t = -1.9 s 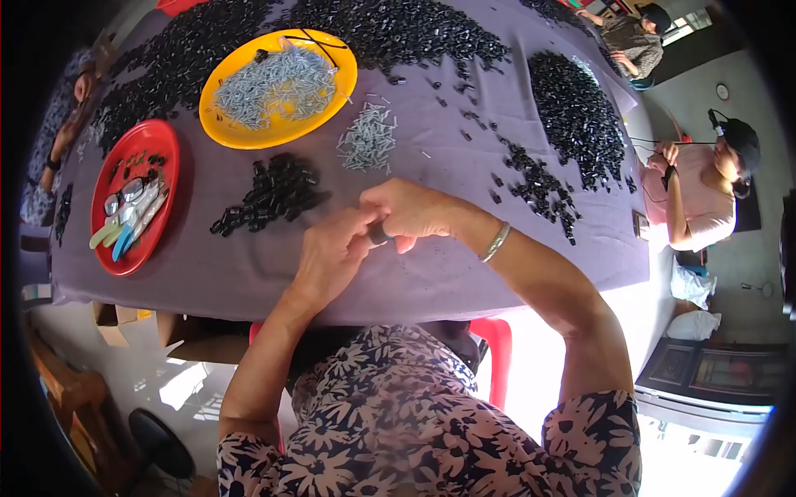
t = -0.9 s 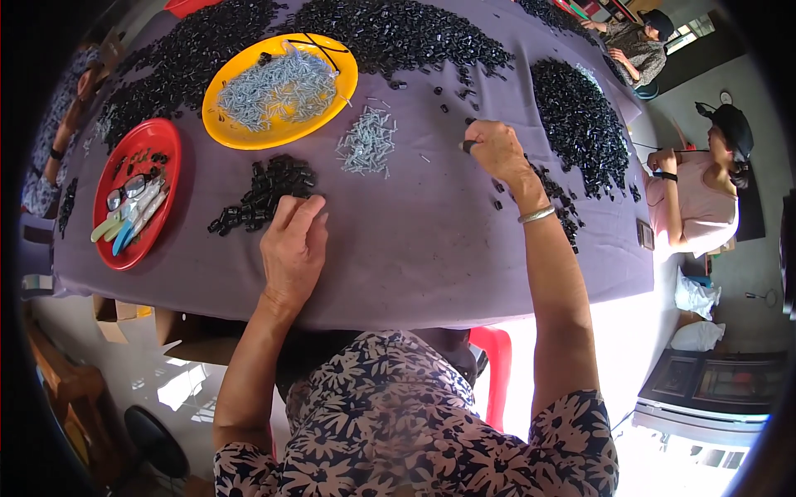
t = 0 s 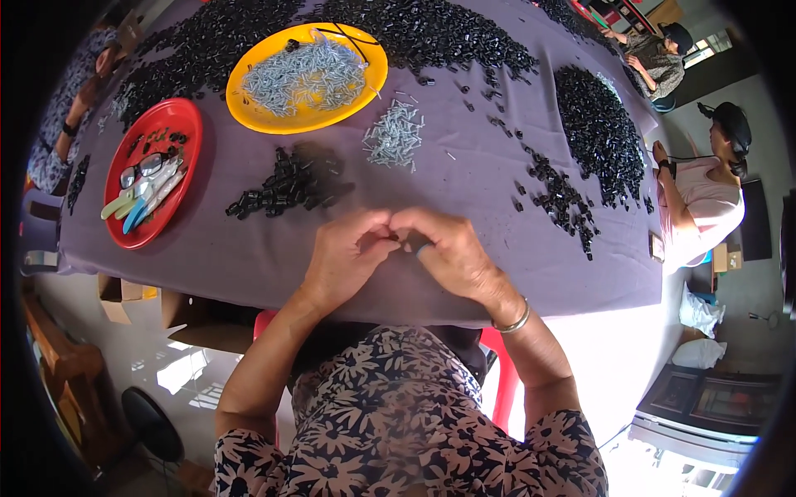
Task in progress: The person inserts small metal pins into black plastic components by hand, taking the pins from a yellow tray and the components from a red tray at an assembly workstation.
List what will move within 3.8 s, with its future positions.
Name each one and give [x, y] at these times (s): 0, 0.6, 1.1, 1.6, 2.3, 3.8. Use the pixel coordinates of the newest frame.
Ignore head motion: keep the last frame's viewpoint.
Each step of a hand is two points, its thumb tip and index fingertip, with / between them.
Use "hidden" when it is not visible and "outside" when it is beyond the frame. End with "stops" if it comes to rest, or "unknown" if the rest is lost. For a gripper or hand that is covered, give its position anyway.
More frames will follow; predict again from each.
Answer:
left hand: [390, 244]/[391, 216] [393, 233]/[391, 225] [390, 237]/[389, 230] [387, 235]/[386, 228] [384, 239]/[383, 230] [393, 239]/[391, 230]
right hand: [424, 243]/[400, 227] [453, 157]/[450, 158] [416, 225]/[402, 219] [416, 231]/[395, 226] [486, 181]/[464, 161] [418, 221]/[412, 215]

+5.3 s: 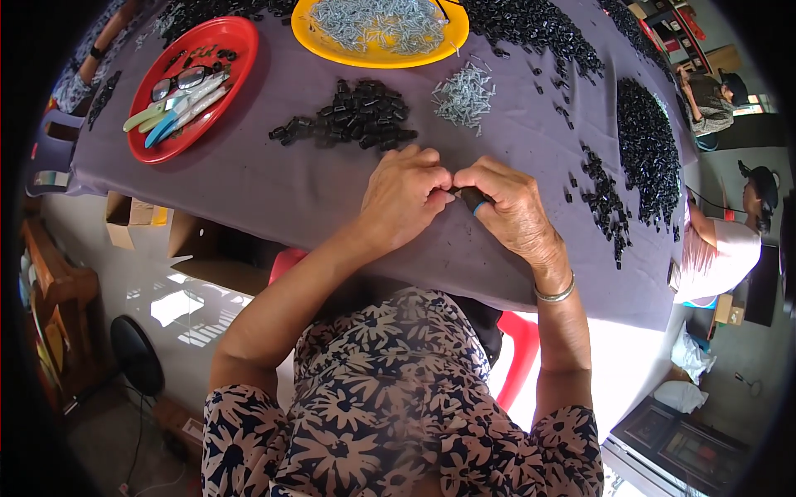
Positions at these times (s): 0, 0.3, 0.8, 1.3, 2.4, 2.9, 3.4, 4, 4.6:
small black plastic cap: hidden hidden hidden hidden hidden hidden hidden [490, 198] [455, 185]
left hand: [444, 197]/[441, 192] [444, 199]/[441, 194] [439, 207]/[450, 182] [429, 214]/[449, 164] [415, 186]/[430, 170] [386, 153]/[392, 133] [389, 150]/[395, 137] stops
right hand: [488, 198]/[463, 183] [486, 198]/[461, 183] [474, 198]/[451, 188] [439, 206]/[441, 198] [482, 211]/[458, 193] [578, 123]/[572, 107] [548, 155]/[536, 142] [556, 155]/[542, 138] [479, 184]/[469, 171]

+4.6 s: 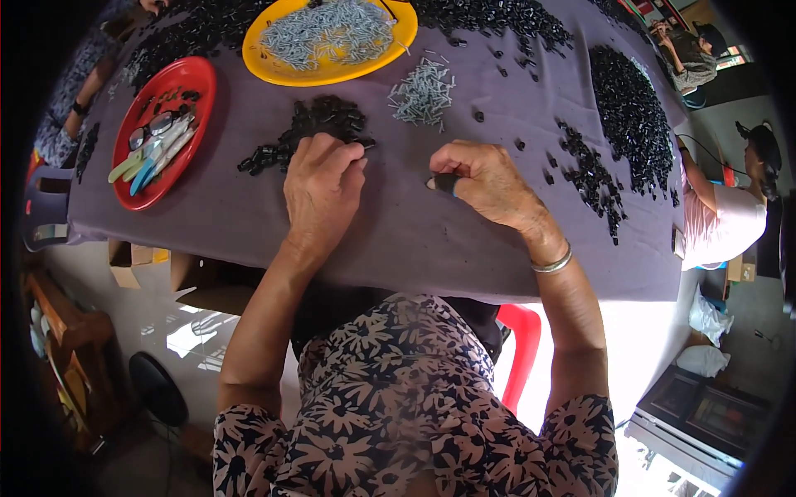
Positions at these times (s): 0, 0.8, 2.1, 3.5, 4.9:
small black plastic cap: [429, 184] [432, 196] hidden [408, 175] [402, 170]
left hand: [355, 164]/[360, 151] [361, 160]/[364, 149] [401, 194]/[401, 181] [400, 185]/[395, 172] [395, 179]/[391, 170]
right hand: [452, 180]/[438, 168] [457, 186]/[447, 184] [444, 126]/[446, 128] [426, 173]/[414, 167] [420, 177]/[405, 154]

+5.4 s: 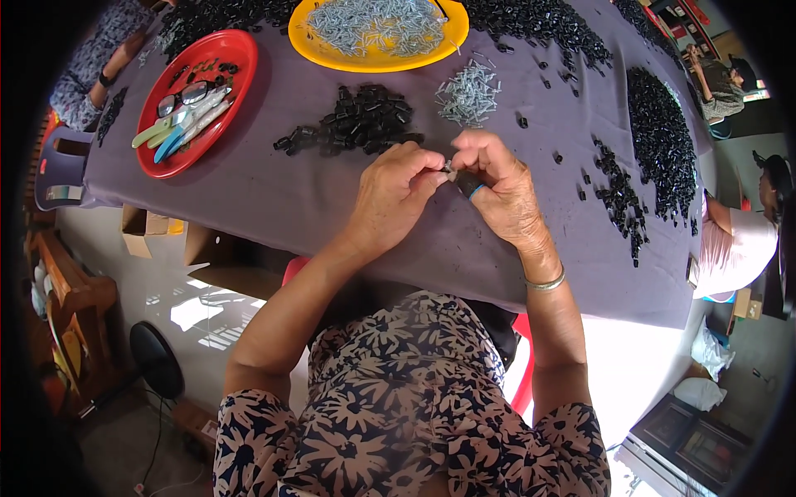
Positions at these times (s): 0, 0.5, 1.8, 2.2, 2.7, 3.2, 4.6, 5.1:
small black plastic cap: [522, 121] [522, 121] [522, 121] [522, 121] [522, 121] [522, 121] hidden [463, 167]
small metal pin: hidden hidden [490, 204] [486, 206] [460, 174] [458, 176] [455, 172] [453, 169]
right hand: [461, 178]/[456, 143] [473, 191]/[451, 170] [498, 132]/[474, 117] [509, 197]/[494, 188] [472, 169]/[466, 163] [478, 178]/[469, 165] [540, 133]/[525, 113] [470, 165]/[467, 160]

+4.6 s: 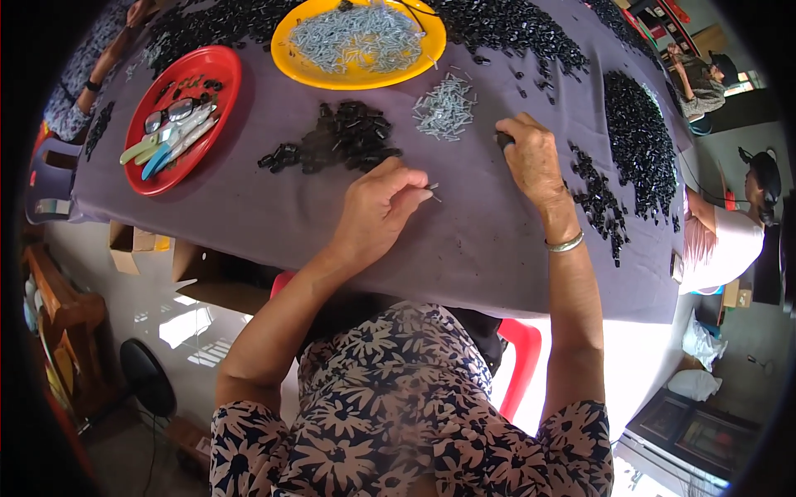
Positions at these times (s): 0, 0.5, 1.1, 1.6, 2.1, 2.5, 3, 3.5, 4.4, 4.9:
small black plastic cap: [535, 165] [535, 165] [535, 165] [535, 165] [535, 165] [535, 165] [535, 165] [535, 165] [481, 181] [440, 195]
left hand: [424, 194]/[422, 182] [424, 191]/[419, 182] [423, 193]/[419, 183] [410, 193]/[417, 167] [419, 204]/[423, 154] [418, 206]/[437, 170] [380, 170]/[387, 159] [366, 161]/[369, 142] [382, 167]/[389, 157] [429, 205]/[428, 165]
right hand: [518, 143]/[502, 124] [449, 177]/[446, 172] [448, 182]/[440, 173] [438, 195]/[422, 183] [431, 195]/[419, 180] [434, 203]/[424, 195] [459, 133]/[438, 116] [540, 138]/[523, 116] [536, 165]/[534, 165] [455, 190]/[449, 184]

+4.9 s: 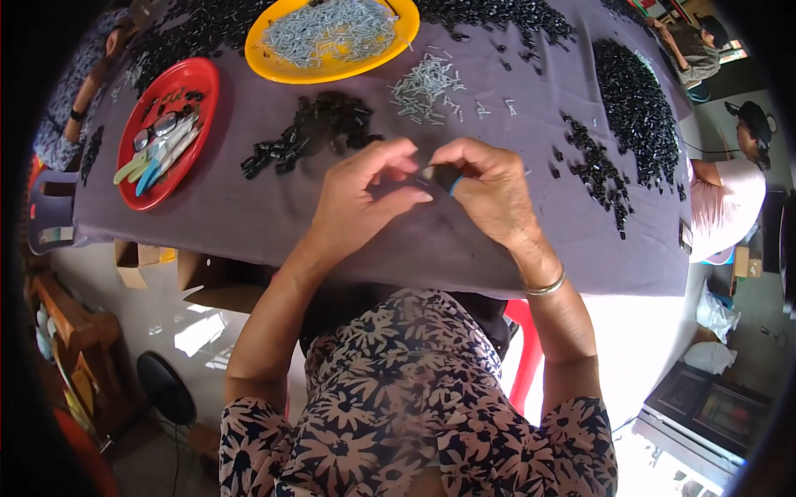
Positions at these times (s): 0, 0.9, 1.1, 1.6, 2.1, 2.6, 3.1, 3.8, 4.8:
small black plastic cap: [422, 178] [402, 168] [412, 169] [414, 170] [410, 170] [406, 169] [417, 173] stops
left hand: [414, 189]/[408, 149] [404, 177]/[404, 165] [414, 179]/[412, 167] [414, 179]/[413, 169] [386, 176]/[388, 168] [403, 177]/[401, 169] [415, 181]/[412, 167] [421, 183]/[414, 171] [418, 186]/[410, 177]
right hand: [440, 171]/[432, 166] [451, 172]/[432, 164] [429, 156]/[426, 153] [438, 165]/[428, 161] [414, 170]/[398, 153] [577, 181]/[574, 168] [544, 172]/[543, 166] [464, 173]/[435, 153] [448, 180]/[427, 166]

